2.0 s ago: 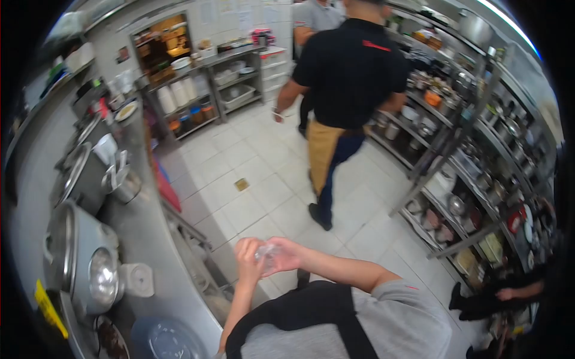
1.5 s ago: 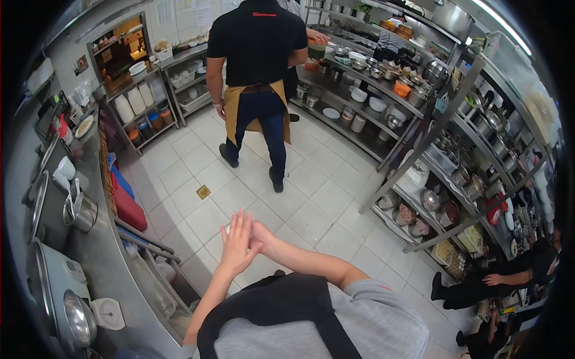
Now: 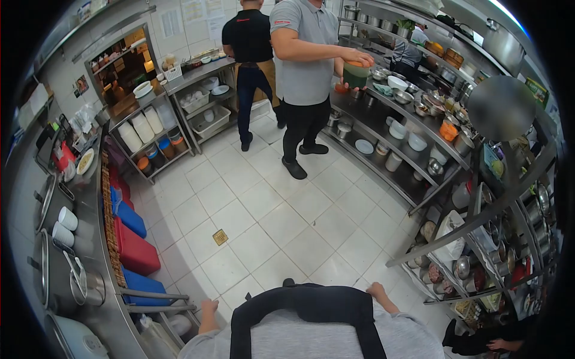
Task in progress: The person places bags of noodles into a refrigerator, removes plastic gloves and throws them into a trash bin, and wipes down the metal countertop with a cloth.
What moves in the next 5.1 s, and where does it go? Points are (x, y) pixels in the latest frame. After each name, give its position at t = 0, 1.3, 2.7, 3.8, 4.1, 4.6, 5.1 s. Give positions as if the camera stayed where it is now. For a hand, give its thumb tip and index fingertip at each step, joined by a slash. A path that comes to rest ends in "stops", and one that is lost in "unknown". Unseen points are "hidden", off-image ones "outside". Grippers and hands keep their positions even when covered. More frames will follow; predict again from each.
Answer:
crumpled clear plastic gloves: hidden hidden hidden (361, 240) (363, 232) (471, 222) (394, 242)
left hand: (220, 298)/(212, 297) (244, 268)/(235, 267) (249, 259)/(240, 257) (253, 258)/(244, 256) (252, 266)/(244, 264) (262, 241)/(255, 237) (255, 249)/(248, 248)
right hand: (367, 289)/(371, 286) (360, 249)/(364, 248) (348, 225)/(350, 223) (359, 238)/(361, 236) (361, 223)/(361, 223) (483, 234)/(489, 213) (395, 224)/(394, 225)

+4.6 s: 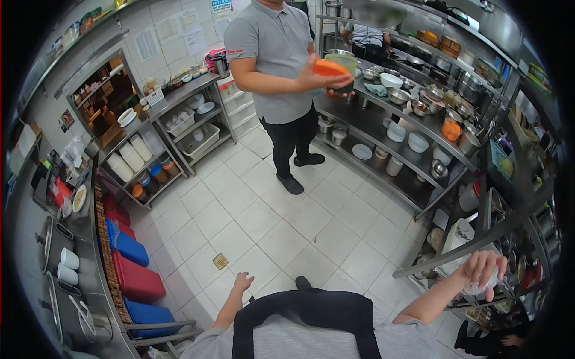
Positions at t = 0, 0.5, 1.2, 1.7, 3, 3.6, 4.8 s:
crumpled clear plastic gloves: (476, 282) (397, 264) (373, 235) hidden (269, 173) (261, 126) (283, 26)
left hand: (254, 276)/(248, 272) (248, 284)/(242, 282) (241, 289)/(235, 288) (240, 292)/(234, 293) (185, 219)/(181, 222) (193, 164)/(189, 167) (245, 97)/(244, 98)
right hand: (488, 297)/(499, 273) (397, 246)/(397, 246) (363, 227)/(373, 219) (387, 271)/(385, 263) (259, 169)/(268, 168) (256, 117)/(262, 123) (283, 26)/(284, 23)

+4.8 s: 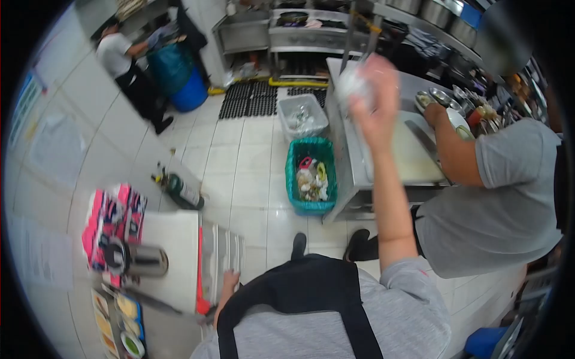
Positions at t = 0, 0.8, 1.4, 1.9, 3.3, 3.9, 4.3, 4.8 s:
left hand: (241, 271)/(233, 268) (273, 164)/(271, 159) (281, 174)/(281, 170) (314, 216)/(318, 210) (397, 309)/(402, 302) (326, 320)/(325, 308) (334, 327)/(334, 315) (333, 331)/(333, 318)
right hand: (355, 90)/(363, 67) (384, 166)/(392, 160) (377, 205)/(391, 206) (273, 329)/(275, 333) outside outside outside outside

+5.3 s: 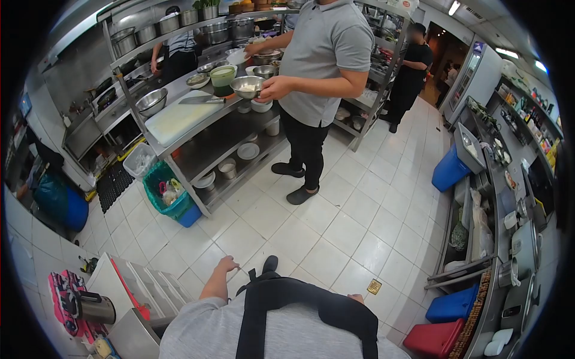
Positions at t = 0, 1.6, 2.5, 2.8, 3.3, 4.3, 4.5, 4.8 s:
empty stainless steel bowl: hidden (522, 210) (522, 210) (522, 210) (522, 210) (509, 198) stops
left hand: (239, 264)/(232, 256) (338, 211)/(334, 202) (365, 192)/(363, 191) (386, 181)/(378, 180) (433, 146)/(430, 144) (496, 174)/(498, 173) (502, 178)/(504, 178) (509, 184)/(511, 183)
right hand: (348, 293)/(349, 295) (375, 347)/(374, 348) (438, 261)/(438, 264) (456, 206)/(455, 207) (490, 195)/(489, 196) (514, 195)/(516, 197) (515, 209)/(518, 214) (512, 212)/(517, 218)

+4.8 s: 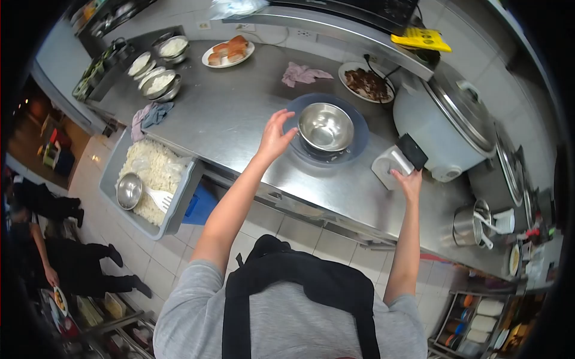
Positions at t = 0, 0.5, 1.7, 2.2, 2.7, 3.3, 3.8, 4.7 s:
white kitchen scale with black top: (398, 164) (406, 155) (263, 88) (251, 166) (265, 231) (301, 150) hidden hidden
pink wiping cloth: (304, 74) (303, 71) (250, 115) (205, 215) (217, 307) (275, 314) (254, 299) (416, 195)
left hand: (292, 126)/(290, 110) (290, 78)/(286, 65) (236, 91)/(246, 89) (182, 211)/(191, 203) (214, 308)/(210, 303) (269, 312)/(268, 310) (253, 297)/(251, 295) (279, 143)/(272, 139)
right hand: (393, 168)/(410, 155) (393, 158)/(413, 146) (280, 98)/(267, 56) (248, 196)/(250, 172) (264, 245)/(257, 224) (293, 153)/(311, 147) (300, 147)/(306, 143) (410, 210)/(419, 188)

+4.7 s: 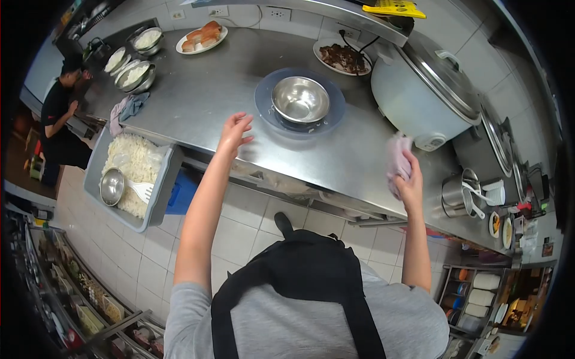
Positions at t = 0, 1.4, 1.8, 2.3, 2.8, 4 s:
empty stainless steel bowl: (300, 100) (194, 197) (200, 169) (199, 163) (188, 156) (179, 155)
pink wiping cloth: (399, 162) (361, 122) (240, 87) (281, 78) (191, 70) (171, 156)
round blue plastic basin: (299, 105) (196, 196) (201, 178) (200, 175) (190, 170) (187, 171)
left hand: (251, 116)/(245, 113) (172, 225)/(167, 221) (177, 198)/(172, 195) (176, 191)/(171, 187) (174, 182)/(168, 180) (170, 188)/(165, 184)
right hand: (393, 175)/(400, 152) (347, 116)/(361, 112) (234, 97)/(233, 88) (279, 82)/(280, 73) (195, 78)/(189, 77) (182, 142)/(172, 144)

